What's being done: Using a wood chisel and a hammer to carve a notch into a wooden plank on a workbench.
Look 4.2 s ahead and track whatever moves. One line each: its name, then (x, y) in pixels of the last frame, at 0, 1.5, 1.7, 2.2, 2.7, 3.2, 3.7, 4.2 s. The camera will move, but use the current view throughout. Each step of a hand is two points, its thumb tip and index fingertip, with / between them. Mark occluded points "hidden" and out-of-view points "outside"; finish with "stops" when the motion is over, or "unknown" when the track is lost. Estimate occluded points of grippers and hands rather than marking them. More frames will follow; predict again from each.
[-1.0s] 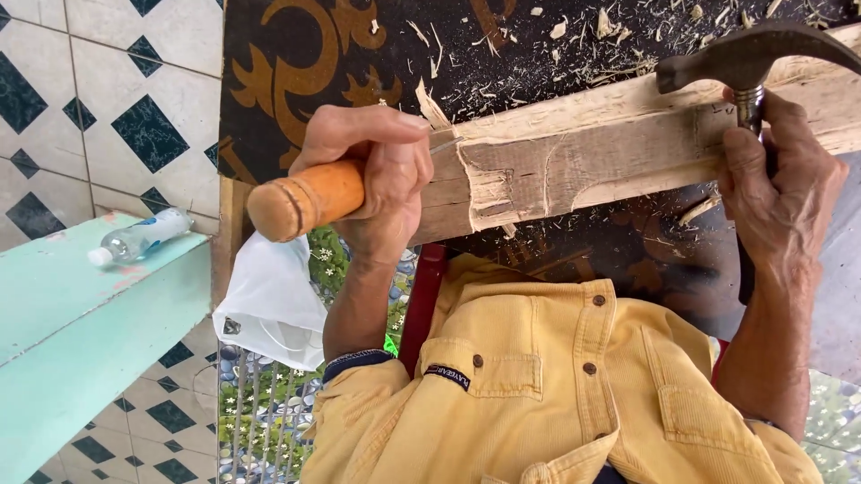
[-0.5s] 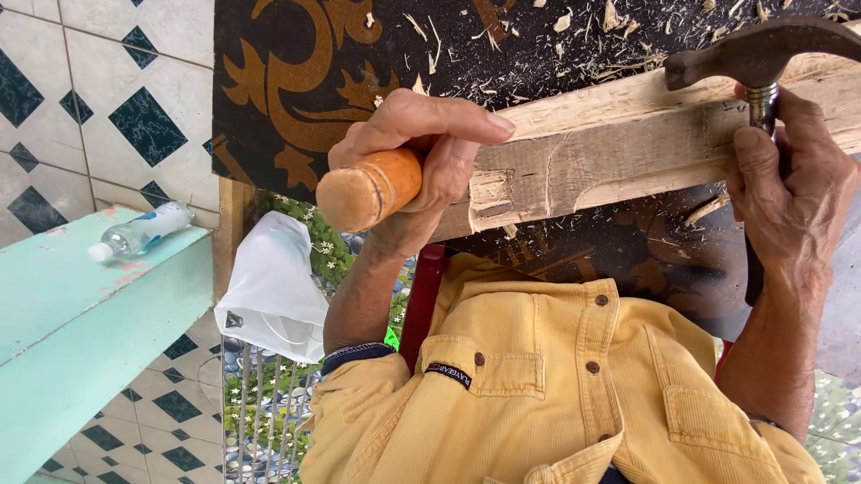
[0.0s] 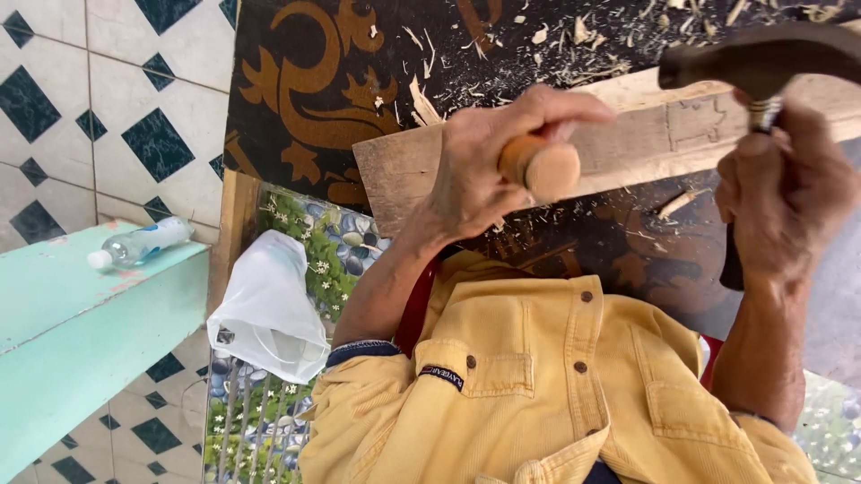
wood chisel with orange handle: (518, 157) (514, 222) (506, 204) (426, 118) (539, 218) (384, 143) (461, 171) (514, 226)
claw hammer: (761, 118) (722, 114) (714, 112) (714, 110) (716, 113) (716, 108) (716, 104) (709, 112)
left hand: (555, 165)/(593, 114) (567, 231)/(592, 201) (540, 208)/(568, 179) (491, 107)/(517, 95) (605, 228)/(616, 207) (432, 117)/(431, 91) (505, 171)/(541, 143) (553, 293)/(574, 220)
right hand: (762, 131)/(745, 96) (713, 125)/(722, 89) (704, 130)/(722, 89) (702, 128)/(728, 87) (706, 127)/(726, 88) (706, 126)/(725, 89) (702, 121)/(720, 84) (700, 130)/(721, 87)

